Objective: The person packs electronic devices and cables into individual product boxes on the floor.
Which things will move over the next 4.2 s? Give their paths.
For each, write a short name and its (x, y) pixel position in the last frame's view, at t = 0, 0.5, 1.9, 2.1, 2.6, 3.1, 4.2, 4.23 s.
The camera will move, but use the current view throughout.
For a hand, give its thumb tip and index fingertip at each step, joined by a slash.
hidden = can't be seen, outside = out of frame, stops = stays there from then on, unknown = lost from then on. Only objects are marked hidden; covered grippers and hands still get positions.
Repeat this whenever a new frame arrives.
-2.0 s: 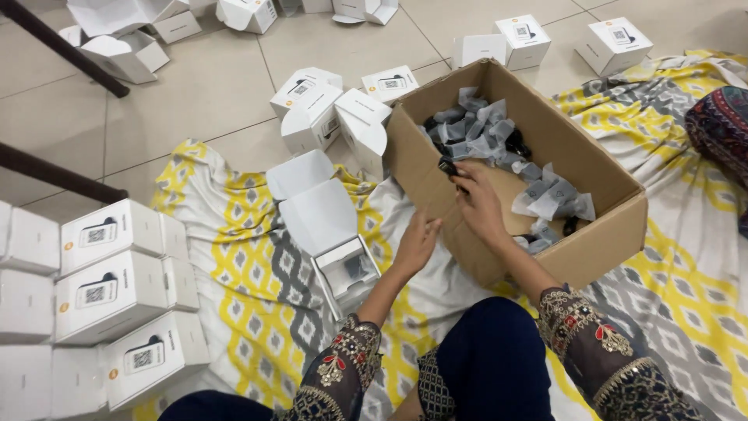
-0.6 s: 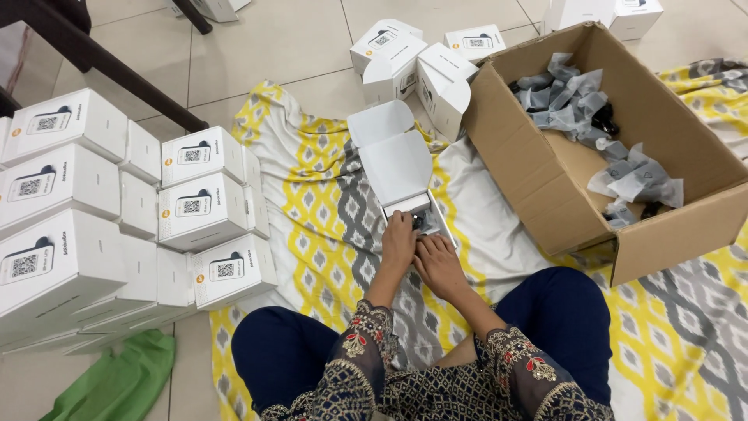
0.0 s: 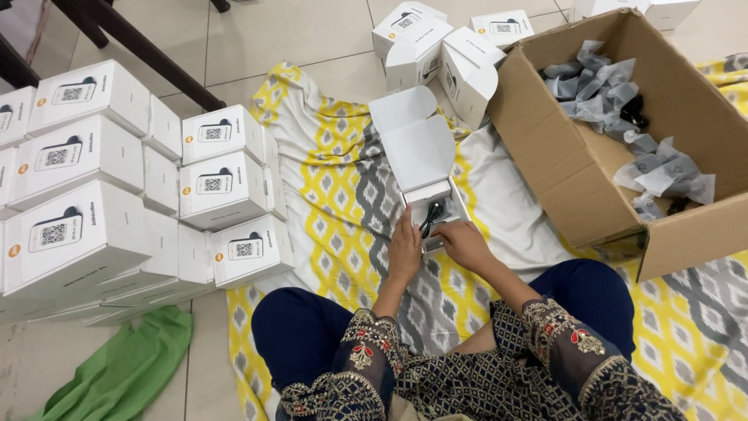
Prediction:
left hand: (417, 225)/(408, 204) (414, 235)/(407, 215) (415, 220)/(399, 182) (413, 219)/(400, 187) (410, 221)/(397, 187) (419, 222)/(395, 183) (400, 165)/(394, 159) (408, 168)/(399, 163)
right hand: (441, 238)/(434, 233) (452, 216)/(441, 210) (447, 186)/(463, 168) (445, 186)/(465, 162) (440, 188)/(465, 163) (459, 205)/(461, 199) (467, 148)/(459, 151) (459, 155)/(455, 156)

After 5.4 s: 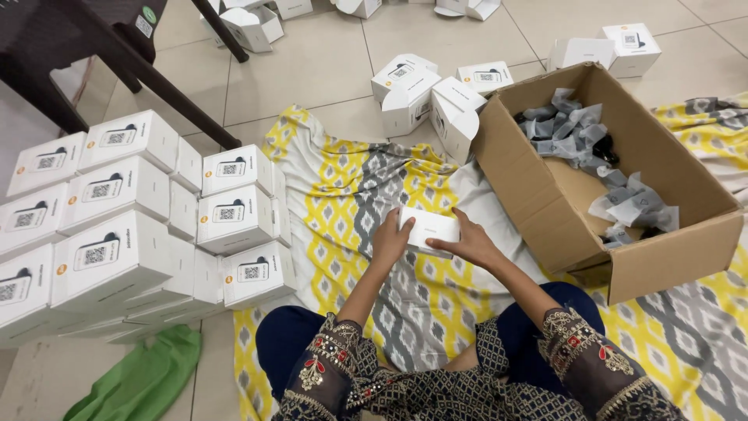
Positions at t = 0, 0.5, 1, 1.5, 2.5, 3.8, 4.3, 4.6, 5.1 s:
white product box: (429, 230) (415, 227) (409, 221) (408, 222) (419, 243) (234, 262) (234, 256) (227, 266) (227, 266)
left hand: (412, 221)/(398, 209) (393, 208)/(388, 212) (385, 217)/(383, 200) (381, 220)/(379, 195) (385, 250)/(387, 250) (223, 274)/(229, 272) (222, 268)/(247, 267) (302, 238)/(305, 235) (405, 237)/(394, 195)
right hand: (431, 242)/(457, 213) (437, 221)/(436, 201) (437, 198)/(433, 190) (436, 198)/(431, 191) (451, 249)/(451, 240) (265, 243)/(290, 230) (260, 258)/(285, 247) (315, 234)/(329, 231) (417, 206)/(426, 180)

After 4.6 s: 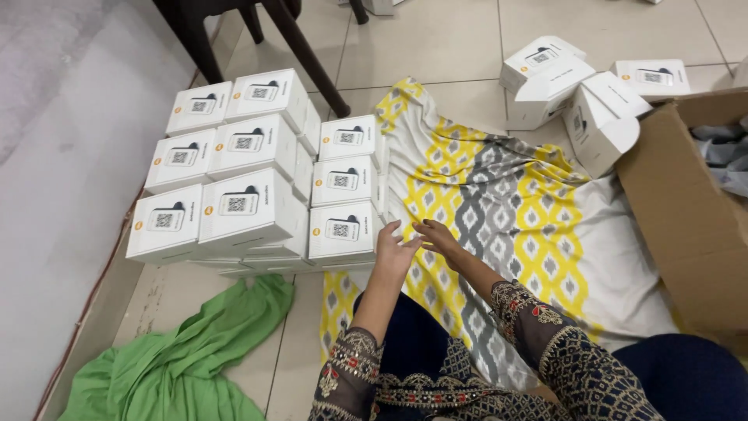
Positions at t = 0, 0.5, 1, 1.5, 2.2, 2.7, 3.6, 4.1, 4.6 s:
white product box: (603, 122) (603, 122) (574, 137) (575, 109) (510, 282) (507, 274) stops
left hand: (398, 226)/(398, 223) (504, 248)/(501, 200) (509, 232)/(511, 181) (512, 221)/(514, 171) (476, 267)/(472, 272) (486, 281)/(459, 286) (479, 220)/(485, 232) (490, 204)/(451, 176) (496, 300)/(499, 252)
right hand: (415, 227)/(425, 224) (528, 218)/(544, 192) (548, 143)/(604, 92) (560, 120)/(616, 91) (533, 270)/(540, 270) (532, 293)/(532, 312) (516, 323)/(514, 300) (521, 310)/(517, 298) (523, 313)/(515, 310)

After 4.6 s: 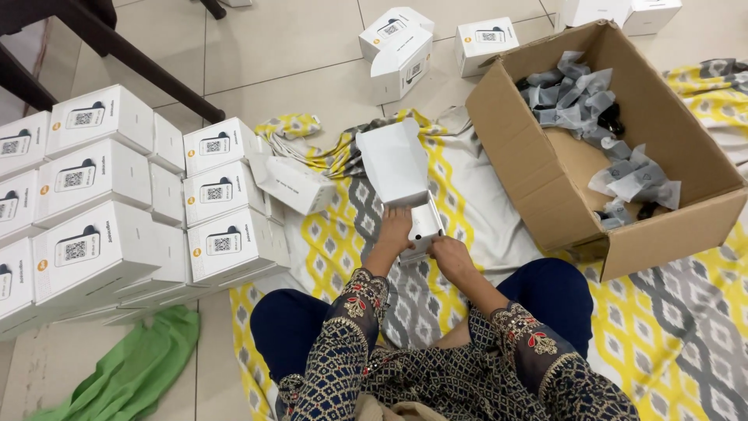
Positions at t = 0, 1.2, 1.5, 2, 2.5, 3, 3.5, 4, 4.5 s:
adapter in translucent wrap: hidden hidden hidden hidden hidden hidden (557, 129) (487, 143) (428, 212)
left hand: (413, 249)/(407, 205) (411, 246)/(418, 243) (428, 262)/(420, 247) (418, 265)/(418, 252) (531, 179)/(536, 166) (545, 122)/(555, 102) (550, 128)/(562, 117) (499, 162)/(484, 145) (433, 229)/(419, 193)
right hand: (436, 254)/(430, 254) (439, 255)/(442, 252) (444, 255)/(440, 238) (449, 253)/(440, 245) (542, 175)/(543, 166) (543, 168)/(543, 151) (540, 173)/(541, 164) (546, 128)/(551, 116) (436, 227)/(440, 213)

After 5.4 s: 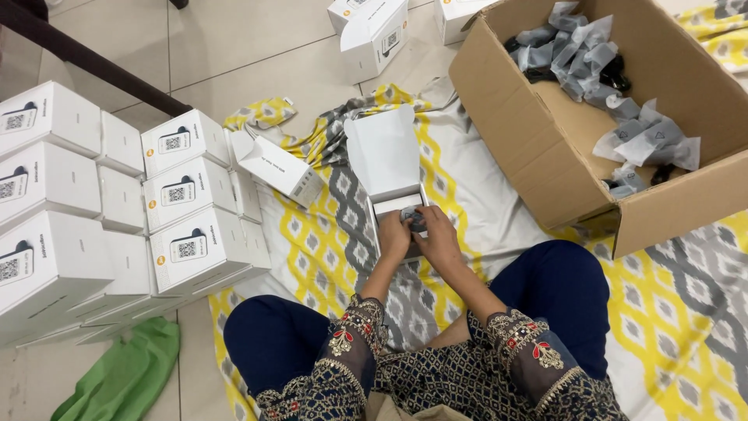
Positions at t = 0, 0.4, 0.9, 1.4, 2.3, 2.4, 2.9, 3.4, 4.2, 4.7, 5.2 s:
coiled black cable: hidden hidden hidden hidden hidden hidden (540, 142) (562, 109) (399, 216) (402, 227) (398, 229)
left hand: (409, 218)/(402, 218) (413, 220)/(404, 222) (415, 224)/(406, 212) (410, 224)/(401, 225) (488, 132)/(482, 107) (525, 109)/(526, 84) (554, 108)/(550, 108) (518, 146)/(512, 120) (389, 225)/(386, 213) (398, 229)/(396, 214) (386, 225)/(384, 210)
right hand: (415, 235)/(417, 209) (414, 237)/(419, 211) (416, 238)/(418, 212) (414, 237)/(418, 213) (508, 134)/(509, 118) (547, 100)/(548, 91) (538, 151)/(543, 143) (551, 115)/(560, 105) (409, 234)/(414, 204) (410, 231)/(408, 220) (408, 249)/(405, 232)

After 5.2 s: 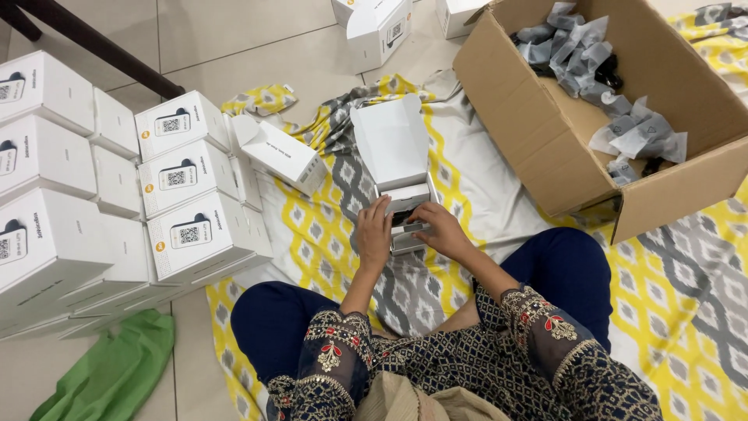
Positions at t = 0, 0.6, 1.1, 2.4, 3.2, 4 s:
coiled black cable: (403, 216) (401, 207) (401, 191) hidden hidden hidden
left hand: (392, 213)/(389, 198) (386, 212)/(389, 196) (382, 213)/(378, 190) (386, 205)/(371, 196) (387, 209)/(371, 200) (395, 194)/(373, 176)
right hand: (413, 237)/(410, 220) (411, 221)/(410, 214) (404, 206)/(404, 191) (406, 203)/(432, 167) (417, 215)/(435, 200) (420, 213)/(437, 201)

